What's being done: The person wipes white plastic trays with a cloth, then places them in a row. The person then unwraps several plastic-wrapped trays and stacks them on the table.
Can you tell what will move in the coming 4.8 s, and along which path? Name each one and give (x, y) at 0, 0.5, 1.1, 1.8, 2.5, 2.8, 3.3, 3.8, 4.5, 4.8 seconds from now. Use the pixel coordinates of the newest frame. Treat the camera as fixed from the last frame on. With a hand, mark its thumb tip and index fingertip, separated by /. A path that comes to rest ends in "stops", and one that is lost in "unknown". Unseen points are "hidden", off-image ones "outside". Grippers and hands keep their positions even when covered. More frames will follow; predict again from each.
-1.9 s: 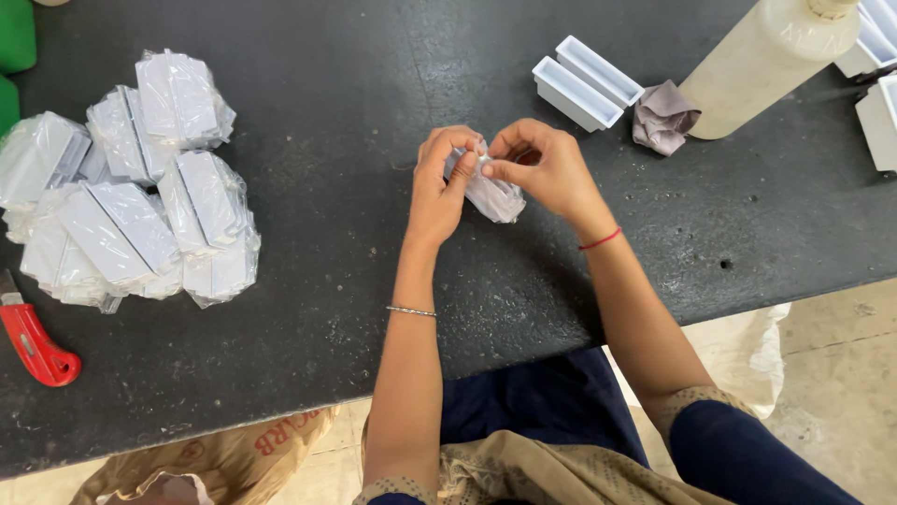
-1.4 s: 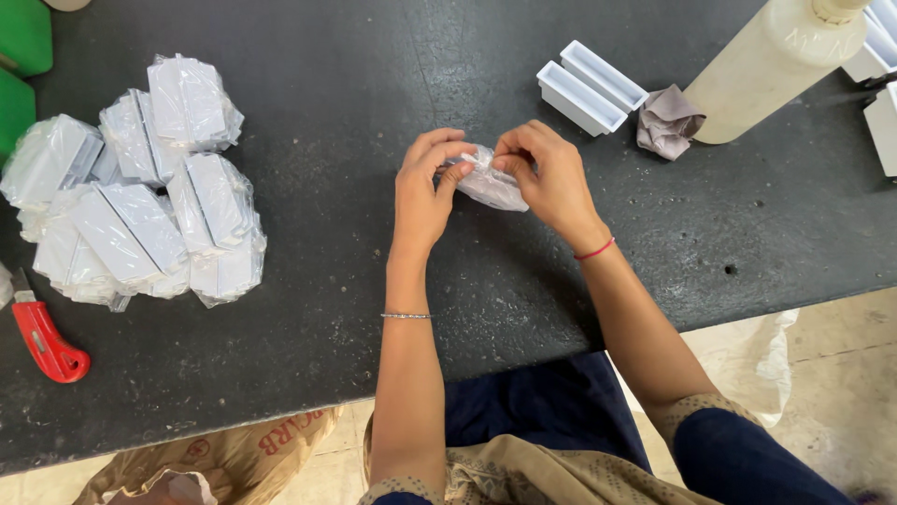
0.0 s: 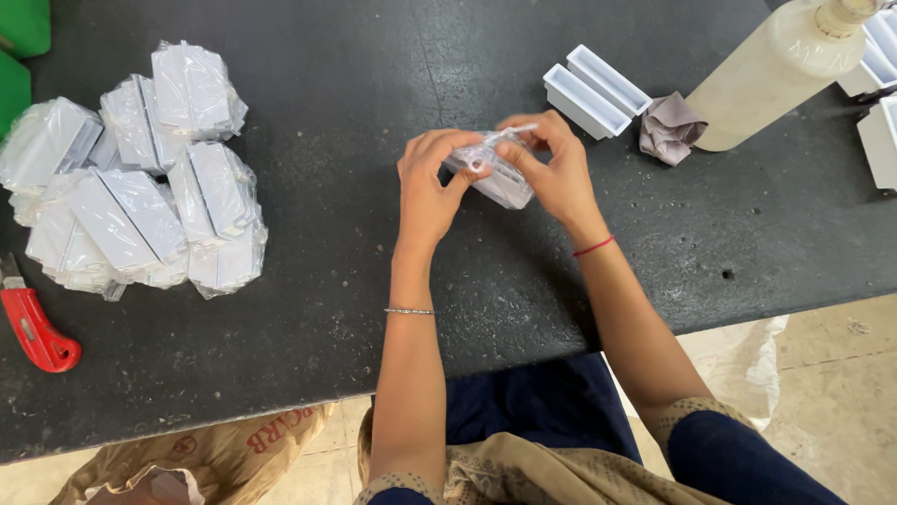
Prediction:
clear plastic bag: (498, 171) (507, 171) (507, 200) (499, 180) (478, 154) (479, 153) (466, 165) (455, 152) (420, 125) (407, 127)
white plastic tray: (496, 182) (500, 187) (507, 213) (499, 194) (475, 182) (476, 184) (473, 186) (460, 180) (412, 146) (399, 142)
white plastic tray: (505, 168) (512, 169) (510, 198) (498, 175) (472, 165) (471, 167) (461, 170) (451, 162) (392, 158) (386, 150)
left hand: (487, 166)/(476, 141) (480, 161)/(482, 154) (495, 189)/(490, 179) (491, 166)/(484, 158) (436, 137)/(425, 133) (438, 135)/(429, 123) (443, 131)/(434, 119) (400, 143)/(376, 109) (391, 161)/(400, 112) (367, 143)/(389, 100)
right hand: (500, 148)/(505, 135) (539, 116)/(528, 120) (518, 199)/(520, 161) (517, 169)/(530, 157) (552, 120)/(557, 125) (561, 106)/(569, 106) (486, 134)/(470, 130) (465, 174)/(442, 100) (409, 80)/(423, 19) (429, 111)/(428, 114)

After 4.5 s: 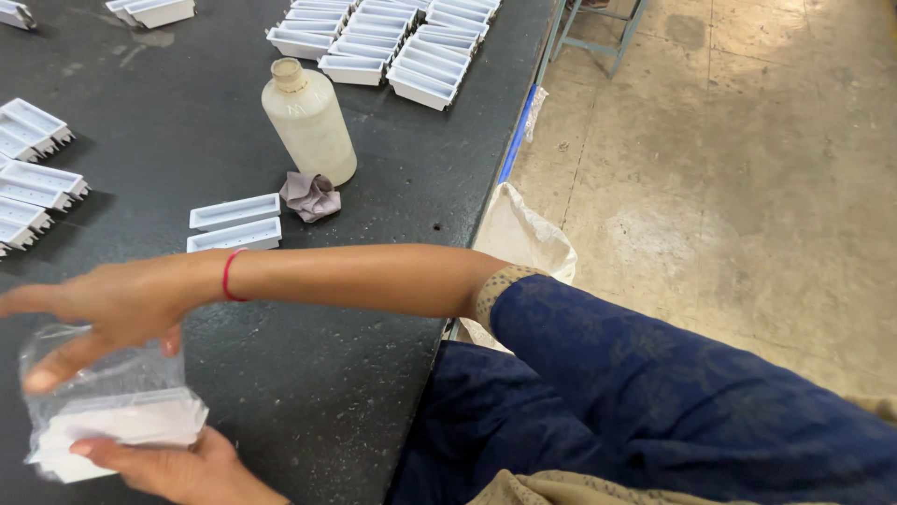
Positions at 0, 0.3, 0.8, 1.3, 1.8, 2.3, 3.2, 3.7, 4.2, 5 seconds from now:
clear plastic bag: (109, 396) (106, 407) (164, 373) (154, 367) (156, 362) (172, 347) (224, 339) (230, 336) (173, 394) (178, 404)
white plastic tray: (123, 417) (119, 423) (168, 387) (199, 331) (259, 254) (227, 264) (235, 259) stops
white plastic tray: (112, 449) (113, 444) (157, 413) (148, 412) (149, 416) (155, 398) (198, 382) (206, 376) (173, 311) (209, 280)
left hand: (99, 460)/(81, 407) (69, 470)/(67, 406) (103, 421)/(118, 380) (102, 423)/(120, 397) (88, 450)/(109, 409) (90, 433)/(115, 385) (138, 371)/(151, 358) (149, 365)/(152, 355) (80, 467)/(98, 455) (72, 464)/(79, 464)
right hand: (34, 389)/(6, 328) (108, 377)/(112, 378) (141, 391)/(130, 359) (206, 316)/(201, 297) (278, 251)/(293, 232) (240, 265)/(241, 244) (190, 365)/(181, 342) (210, 373)/(202, 338) (185, 290)/(163, 249) (192, 299)/(157, 268)

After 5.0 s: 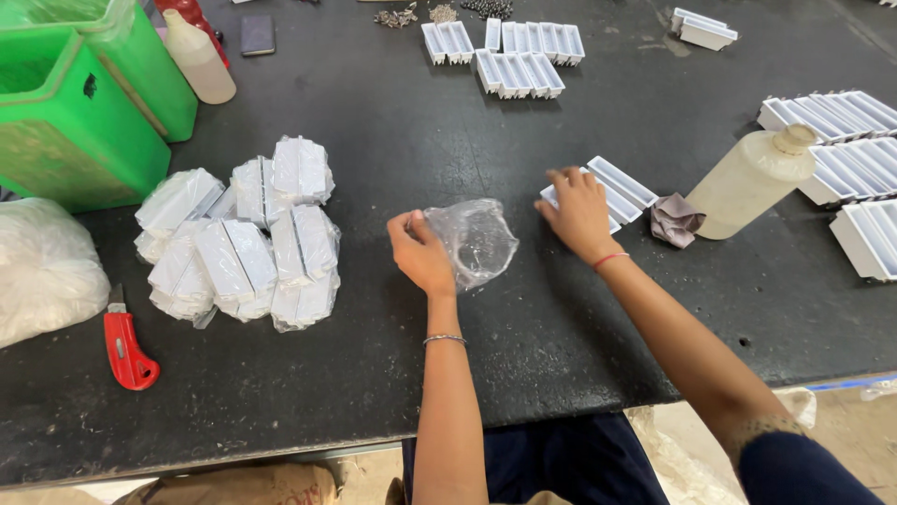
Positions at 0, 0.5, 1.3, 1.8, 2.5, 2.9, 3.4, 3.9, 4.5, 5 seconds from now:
clear plastic bag: (469, 243) (491, 258) (586, 267) outside hidden hidden hidden hidden hidden hidden
clear plastic bag: (304, 243) (304, 243) (304, 243) (304, 243) (304, 243) (304, 243) (304, 243) (307, 234) (462, 227) (505, 249)
white plastic tray: hidden hidden hidden hidden hidden hidden hidden hidden (463, 234) (503, 257)
white plastic tray: hidden hidden hidden hidden hidden hidden hidden hidden (447, 219) (492, 242)
left hand: (416, 212)/(415, 215) (459, 206)/(456, 209) (560, 272)/(568, 258) (522, 238)/(521, 228) (460, 225)/(457, 220) (466, 226)/(451, 209) (364, 236)/(324, 209) (323, 239)/(295, 209) (448, 228)/(433, 206) (502, 250)/(490, 229)
right hand: (536, 202)/(547, 169) (509, 287)/(511, 232) (588, 282)/(589, 249) outside (781, 425)/(794, 422) unknown

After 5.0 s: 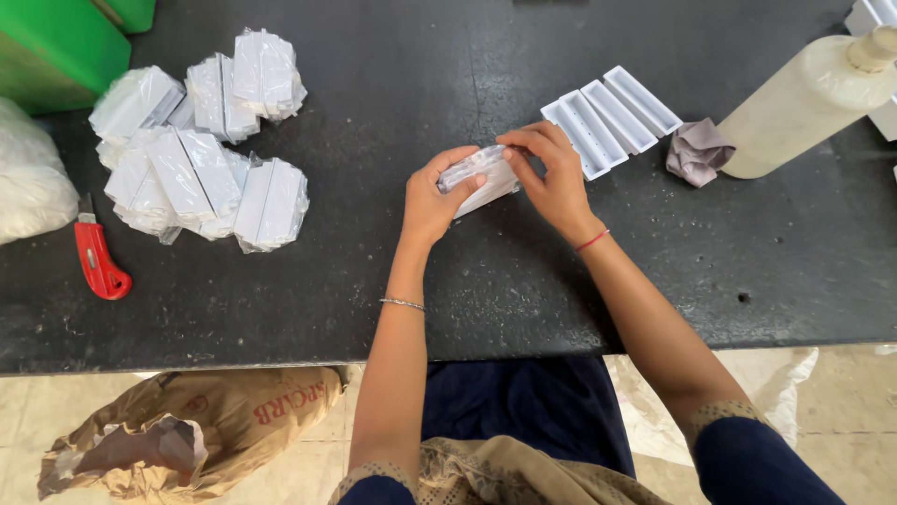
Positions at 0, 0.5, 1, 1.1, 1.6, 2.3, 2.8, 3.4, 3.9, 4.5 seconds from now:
white plastic tray: (484, 187) (484, 190) (483, 196) (482, 197) (485, 192) (482, 199) (481, 196) (486, 192) (494, 184) (484, 206)
white plastic tray: (472, 168) (469, 178) (475, 190) (474, 191) (476, 184) (476, 192) (476, 187) (478, 183) (483, 174) (476, 196)
left hand: (484, 178)/(474, 153) (489, 181)/(480, 162) (494, 194)/(480, 176) (497, 197)/(481, 177) (494, 188)/(478, 170) (496, 197)/(483, 178) (498, 191)/(485, 169) (492, 192)/(479, 167) (493, 186)/(479, 165) (482, 184)/(480, 175)
right hand: (509, 153)/(503, 139) (498, 171)/(496, 156) (494, 182)/(498, 175) (495, 183)/(499, 177) (499, 173)/(497, 164) (495, 186)/(499, 176) (498, 173)/(501, 165) (507, 178)/(501, 173) (520, 164)/(518, 155) (498, 171)/(500, 168)

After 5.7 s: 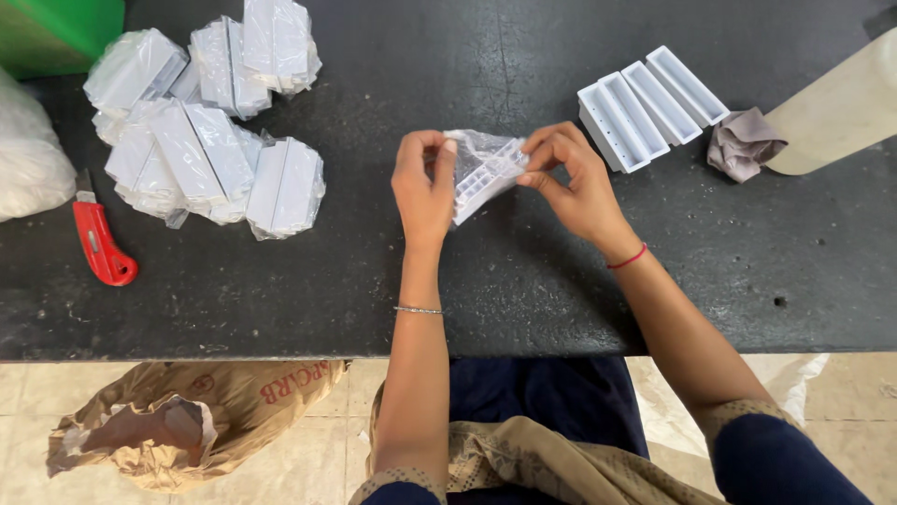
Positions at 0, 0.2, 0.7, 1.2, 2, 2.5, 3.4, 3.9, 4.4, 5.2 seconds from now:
clear plastic bag: (484, 168) (488, 176) (495, 183) (507, 200) (499, 217) (501, 176) (486, 169) (487, 163) (474, 166) (479, 142)
white plastic tray: (489, 187) (492, 195) (495, 193) (500, 207) (488, 223) (503, 200) (486, 190) (485, 181) (479, 180) (481, 145)
white plastic tray: (481, 175) (484, 185) (485, 186) (516, 199) (508, 217) (509, 184) (486, 169) (486, 165) (473, 162) (459, 168)
left hand: (448, 143)/(443, 140) (464, 156)/(458, 134) (483, 149)/(475, 150) (506, 184)/(491, 161) (501, 189)/(493, 170) (494, 167)/(484, 171) (449, 144)/(445, 147) (444, 138)/(450, 136) (456, 130)/(459, 127) (409, 120)/(407, 111)
right hand: (518, 177)/(533, 172) (521, 176)/(537, 170) (523, 172)/(529, 160) (532, 165)/(537, 153) (516, 185)/(528, 178) (496, 198)/(510, 165) (526, 170)/(536, 165) (549, 138)/(552, 132) (486, 160)/(488, 144) (497, 133)/(505, 91)

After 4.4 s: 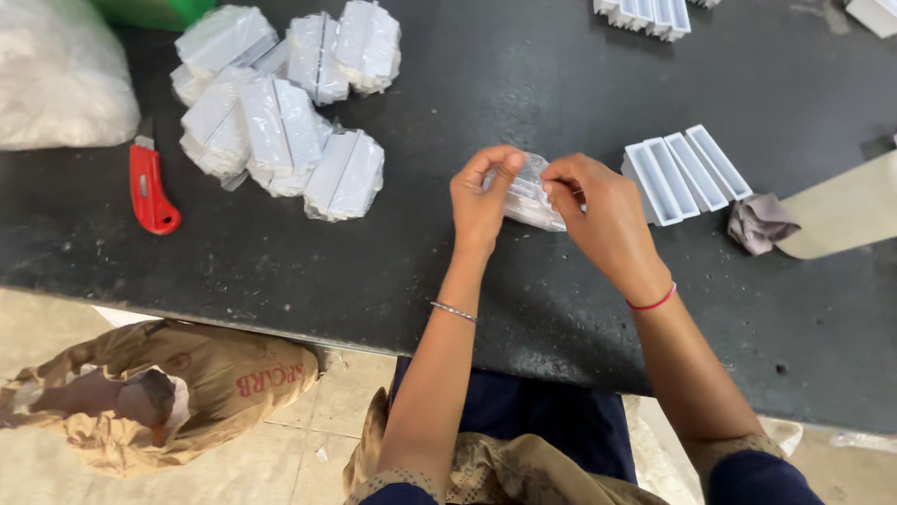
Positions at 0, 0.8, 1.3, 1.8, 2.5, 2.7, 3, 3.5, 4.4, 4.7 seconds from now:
clear plastic bag: (531, 192) (540, 172) (554, 150) (540, 152) (548, 190) (538, 183) (495, 152) (491, 159) (553, 203) (557, 212)
white plastic tray: (530, 206) (539, 176) (556, 153) (527, 158) (555, 195) (566, 194) (645, 195) (615, 190) (621, 187) (621, 187)
white plastic tray: (531, 188) (516, 191) (527, 170) (497, 166) (516, 191) (499, 183) (463, 177) (476, 181) (523, 195) (534, 210)
left hand: (519, 157)/(520, 156) (476, 140)/(468, 133) (532, 156)/(534, 135) (495, 148)/(508, 138) (525, 163)/(529, 158) (501, 150)/(505, 145) (440, 154)/(453, 151) (442, 160)/(466, 153) (500, 160)/(518, 150) (527, 171)/(538, 171)
right hand: (549, 187)/(553, 174) (563, 166)/(572, 133) (600, 103)/(589, 99) (617, 133)/(605, 129) (558, 189)/(565, 168) (576, 189)/(592, 162) (666, 195)/(697, 171) (616, 215)/(638, 220) (551, 208)/(552, 182) (545, 214)/(563, 188)

